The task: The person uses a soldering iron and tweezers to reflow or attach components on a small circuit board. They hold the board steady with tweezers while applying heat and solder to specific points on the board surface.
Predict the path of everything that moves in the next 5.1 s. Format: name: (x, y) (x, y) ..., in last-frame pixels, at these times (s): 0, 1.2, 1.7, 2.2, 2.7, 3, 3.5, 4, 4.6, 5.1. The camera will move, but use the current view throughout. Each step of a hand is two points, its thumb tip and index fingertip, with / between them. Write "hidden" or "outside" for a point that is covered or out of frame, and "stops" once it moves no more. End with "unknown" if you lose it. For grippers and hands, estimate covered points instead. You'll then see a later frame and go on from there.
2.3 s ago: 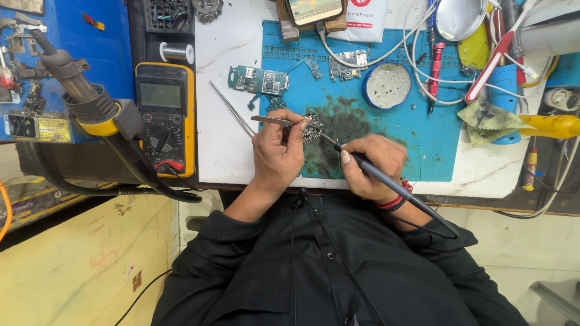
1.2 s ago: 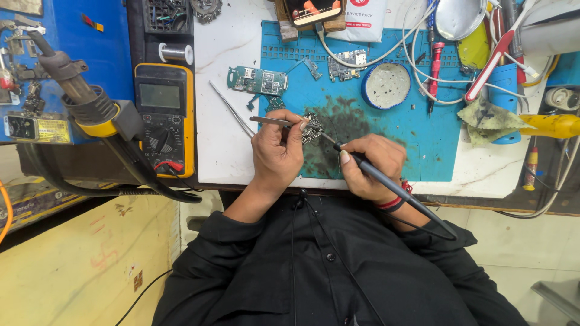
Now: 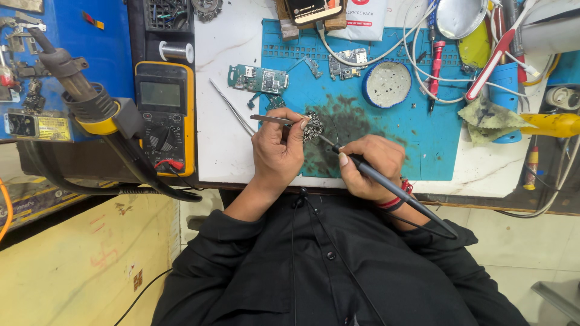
soldering iron with dark handle: (368, 170) (366, 170) (369, 160) (339, 151) (365, 147) (365, 163) stops
metal tweezers: (276, 120) (276, 120) (273, 117) (264, 108) (270, 120) (274, 126) stops
small dark circuit board: (311, 127) (310, 126) (307, 125) (300, 116) (305, 122) (305, 125) stops
left hand: (304, 119)/(298, 117) (304, 120)/(298, 116) (296, 116)/(291, 111) (287, 107)/(280, 101) (293, 119)/(289, 114) (297, 123)/(293, 121) stops
right hand: (343, 153)/(346, 150) (340, 154)/(342, 152) (345, 143)/(346, 133) (320, 134)/(319, 116) (344, 129)/(352, 113) (342, 145)/(348, 142) (343, 151)/(348, 147) stops

